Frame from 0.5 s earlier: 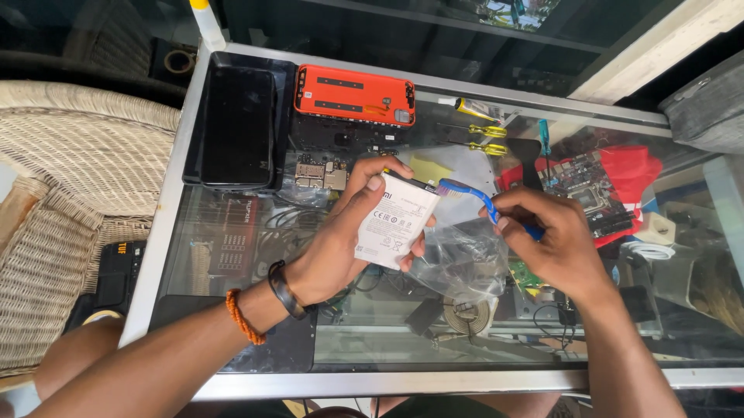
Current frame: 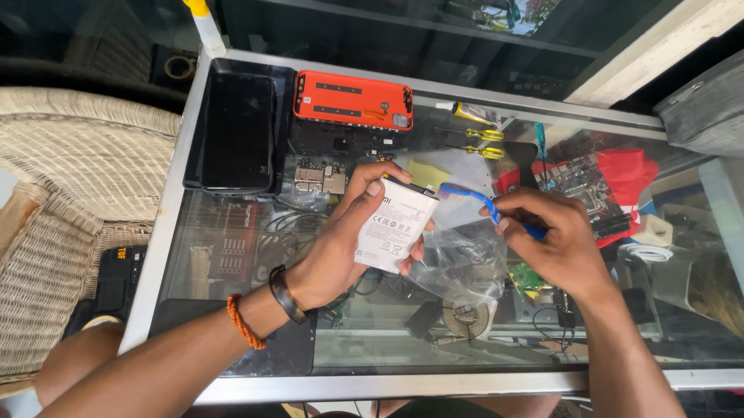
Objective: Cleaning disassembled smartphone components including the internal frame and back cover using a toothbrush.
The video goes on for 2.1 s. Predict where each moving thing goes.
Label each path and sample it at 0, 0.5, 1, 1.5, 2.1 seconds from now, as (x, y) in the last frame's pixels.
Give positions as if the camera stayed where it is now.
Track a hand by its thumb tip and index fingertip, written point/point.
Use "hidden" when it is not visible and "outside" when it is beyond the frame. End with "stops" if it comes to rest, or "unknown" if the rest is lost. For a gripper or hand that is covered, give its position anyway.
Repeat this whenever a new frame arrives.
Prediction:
white smartphone battery: (395, 225) (388, 212) (383, 205) (386, 214) (389, 215)
blue toothbrush: (491, 207) (485, 220) (415, 264) (450, 232) (432, 234)
left hand: (382, 189)/(406, 181) (368, 179)/(396, 168) (359, 173)/(387, 161) (362, 178)/(389, 165) (376, 184)/(396, 170)
right hand: (504, 226)/(489, 214) (488, 229)/(482, 215) (438, 265)/(431, 247) (457, 241)/(455, 227) (449, 247)/(446, 228)

